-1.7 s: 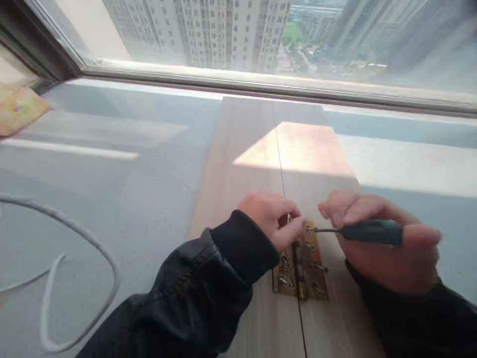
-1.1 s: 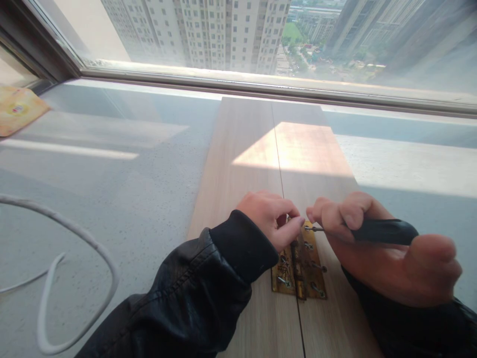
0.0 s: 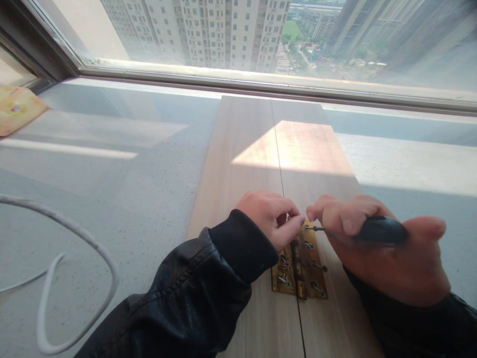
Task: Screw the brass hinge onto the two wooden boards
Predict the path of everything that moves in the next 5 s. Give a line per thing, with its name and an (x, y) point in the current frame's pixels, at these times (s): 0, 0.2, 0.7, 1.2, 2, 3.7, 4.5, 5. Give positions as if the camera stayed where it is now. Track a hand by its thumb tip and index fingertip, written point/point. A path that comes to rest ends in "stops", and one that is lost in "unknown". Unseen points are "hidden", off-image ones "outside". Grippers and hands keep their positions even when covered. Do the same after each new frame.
dark-handled screwdriver: (369, 231) (364, 225) (366, 221) (365, 226) (373, 226) (397, 213) (334, 234) (341, 235)
right hand: (448, 218)/(351, 232) (432, 233)/(355, 214) (450, 210)/(342, 218) (441, 221)/(352, 220) (460, 199)/(361, 224) (345, 213)/(353, 221) (320, 235)/(327, 241) (317, 239)/(312, 228)

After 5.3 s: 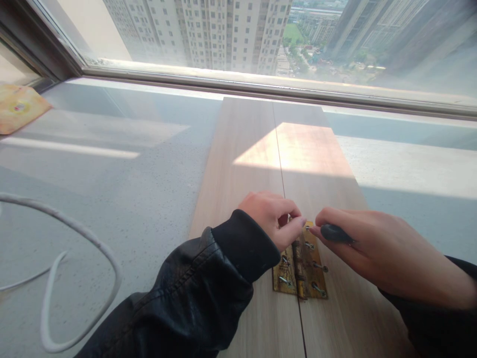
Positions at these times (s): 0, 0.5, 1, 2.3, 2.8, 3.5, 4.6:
dark-handled screwdriver: (334, 233) (336, 211) (332, 209) (400, 255) (379, 258) (346, 257) hidden
metal screw: (312, 229) (307, 210) stops
right hand: (317, 233)/(332, 241) (317, 209)/(308, 204) (310, 207)/(310, 205) (471, 251)/(379, 267) (434, 264)/(371, 270) (366, 269)/(347, 248) unknown

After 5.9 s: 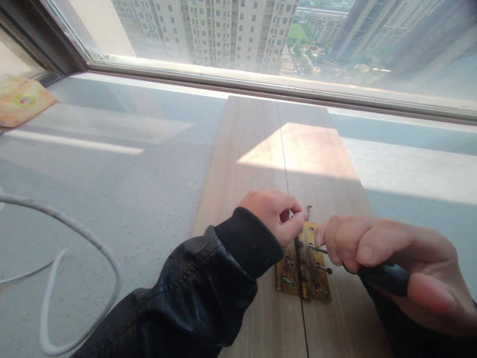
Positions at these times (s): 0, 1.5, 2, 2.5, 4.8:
dark-handled screwdriver: (370, 271) hidden (341, 253) (366, 244) (426, 295)
metal screw: (314, 247) (315, 245) (314, 247) (335, 248) (314, 213)
left hand: (305, 214)/(302, 219) (305, 215)/(302, 220) (305, 216)/(302, 221) (305, 215)/(301, 221) (296, 195)/(285, 210)

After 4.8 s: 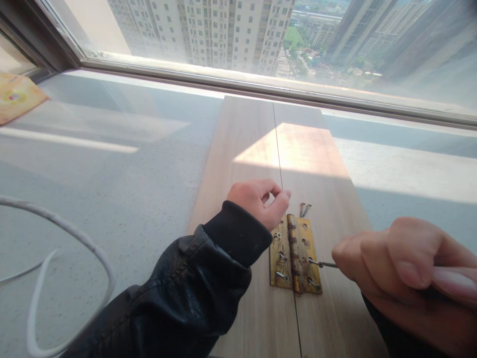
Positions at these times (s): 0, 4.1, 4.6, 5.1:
left hand: (290, 193)/(279, 207) (285, 185)/(257, 208) stops
right hand: (433, 274)/(409, 291) outside/(392, 304) outside/(386, 291) (359, 281)/(376, 290)

